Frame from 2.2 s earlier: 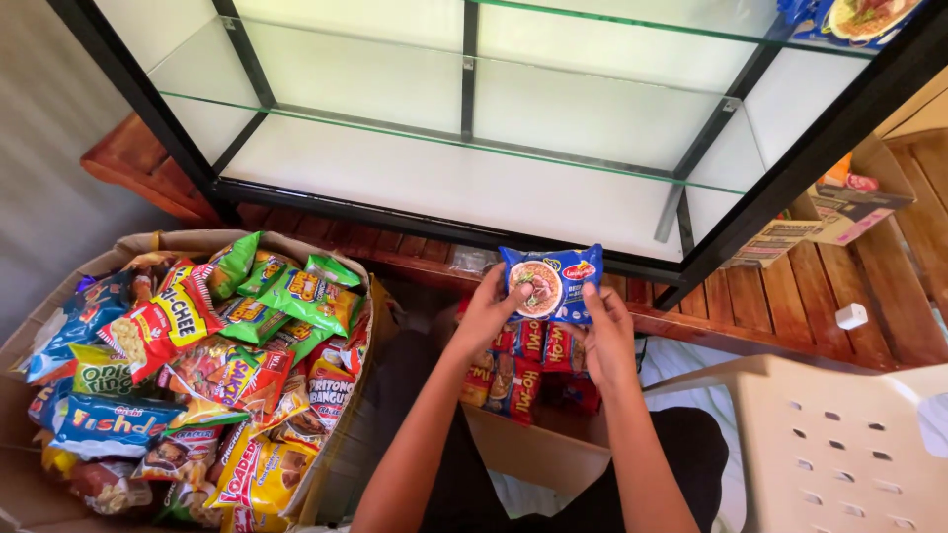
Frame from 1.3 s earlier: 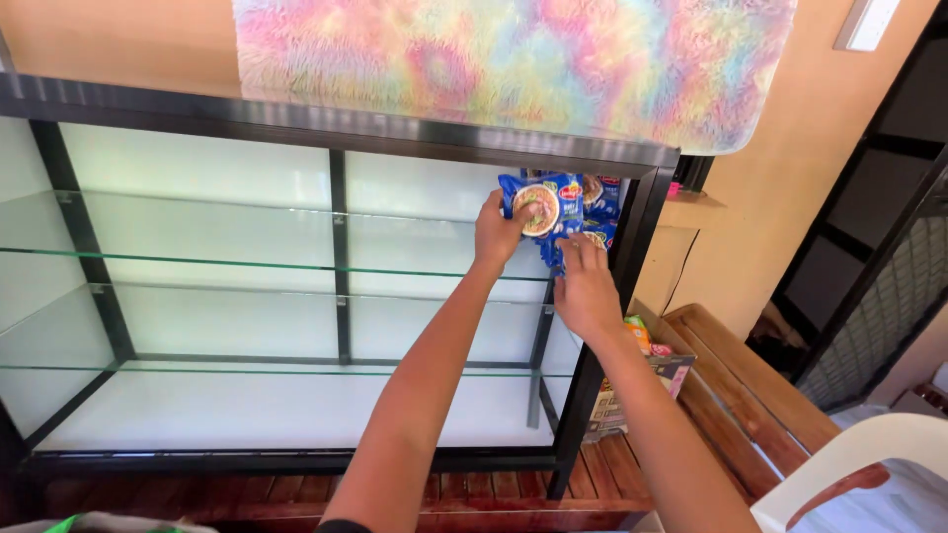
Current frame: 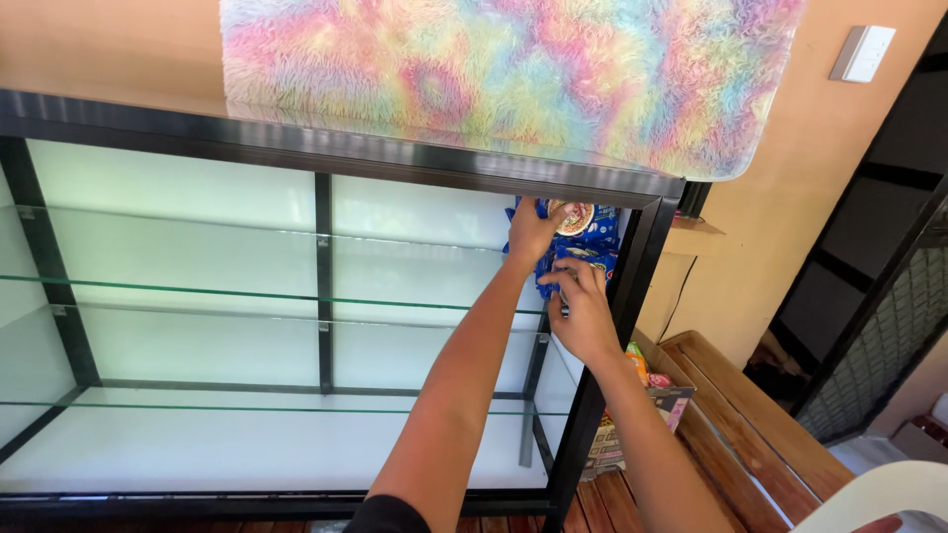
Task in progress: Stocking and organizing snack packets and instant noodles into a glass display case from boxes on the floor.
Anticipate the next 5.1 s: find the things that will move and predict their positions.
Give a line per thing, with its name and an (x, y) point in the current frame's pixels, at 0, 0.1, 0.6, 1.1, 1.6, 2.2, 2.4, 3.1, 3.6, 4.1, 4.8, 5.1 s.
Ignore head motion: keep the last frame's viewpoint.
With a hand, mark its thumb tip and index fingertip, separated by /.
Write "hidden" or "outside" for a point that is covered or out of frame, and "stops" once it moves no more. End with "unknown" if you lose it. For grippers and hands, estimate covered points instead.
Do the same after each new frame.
blue instant noodle packet: (578, 219) (576, 216) (578, 223) (576, 218) (577, 211) (588, 211) (590, 211) (611, 227) stops
left hand: (571, 207)/(547, 188) (574, 204)/(547, 186) (575, 209)/(549, 190) (575, 213)/(542, 182) (568, 204)/(532, 183) (562, 216)/(558, 191) (563, 220)/(562, 199) (565, 267)/(557, 232) (503, 435)/(490, 401) outside outside outside
right hand: (559, 296)/(545, 280) (558, 303)/(545, 287) (567, 284)/(550, 263) (582, 270)/(580, 226) (582, 264)/(583, 220) (568, 265)/(579, 226) (572, 266)/(581, 224) (577, 301)/(579, 271) (511, 429)/(507, 399) outside outside outside

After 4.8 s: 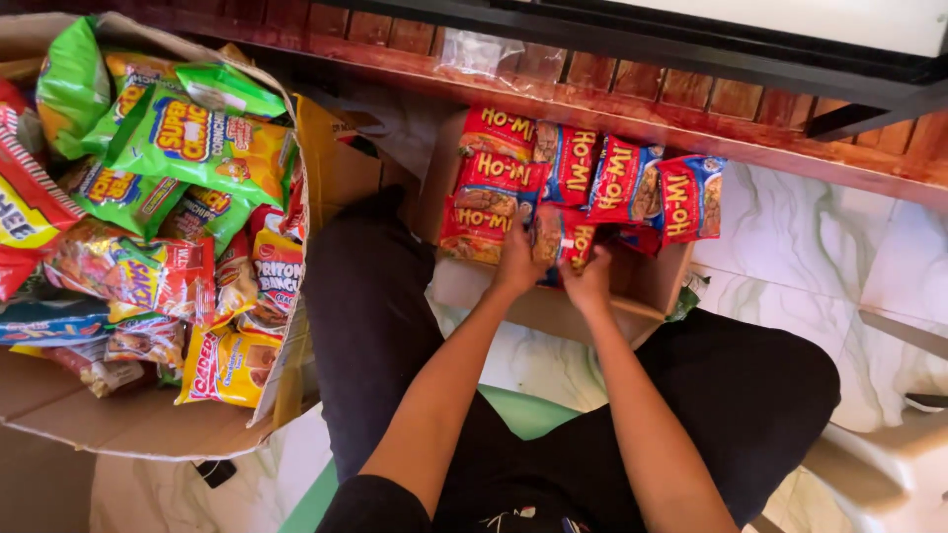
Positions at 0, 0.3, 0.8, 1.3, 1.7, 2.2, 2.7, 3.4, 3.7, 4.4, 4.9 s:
red Ho-Mi noodle packet: (563, 238) (555, 256) hidden hidden hidden hidden hidden hidden hidden hidden hidden
red Ho-Mi noodle packet: hidden hidden (620, 409) (620, 409) (620, 409) (620, 409) (620, 409) (571, 231) (578, 233) (617, 226) (638, 211)
left hand: (549, 257)/(516, 211) (538, 213)/(541, 227) unknown
right hand: (565, 259)/(593, 246) (562, 270)/(565, 247) unknown

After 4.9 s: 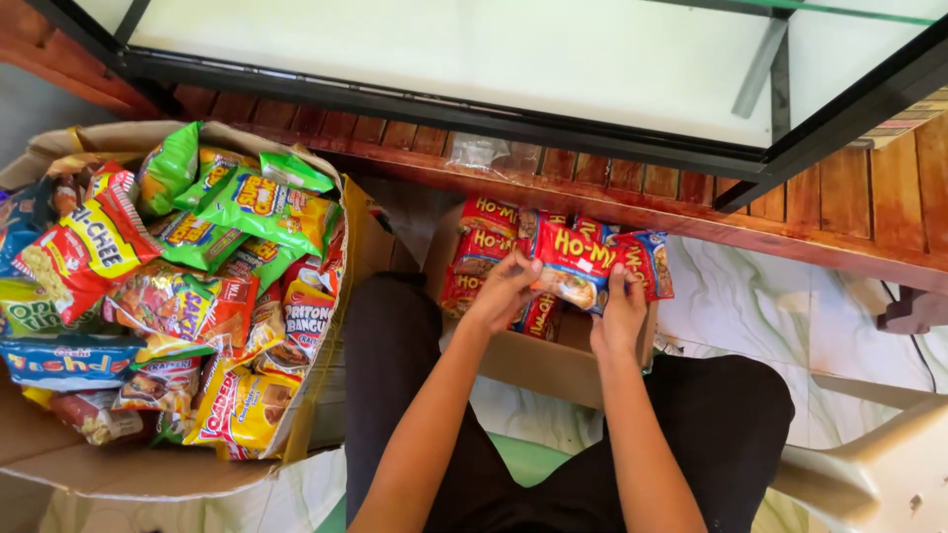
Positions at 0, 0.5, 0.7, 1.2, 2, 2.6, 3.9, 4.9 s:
red Ho-Mi noodle packet: (575, 264) (566, 268) (564, 268) (680, 124) outside outside hidden hidden
red Ho-Mi noodle packet: (550, 227) (550, 227) (550, 227) (550, 227) (550, 227) (550, 227) (550, 227) (571, 245)
left hand: (536, 262)/(527, 270) (524, 244)/(524, 241) (516, 239)/(518, 242) (556, 96)/(539, 91) outside outside (601, 144)/(612, 91) (564, 263)/(551, 257)
right hand: (621, 268)/(616, 268) (621, 258)/(611, 257) (622, 251)/(615, 266) (698, 149)/(800, 83) outside outside (629, 141)/(632, 93) (558, 318)/(570, 274)

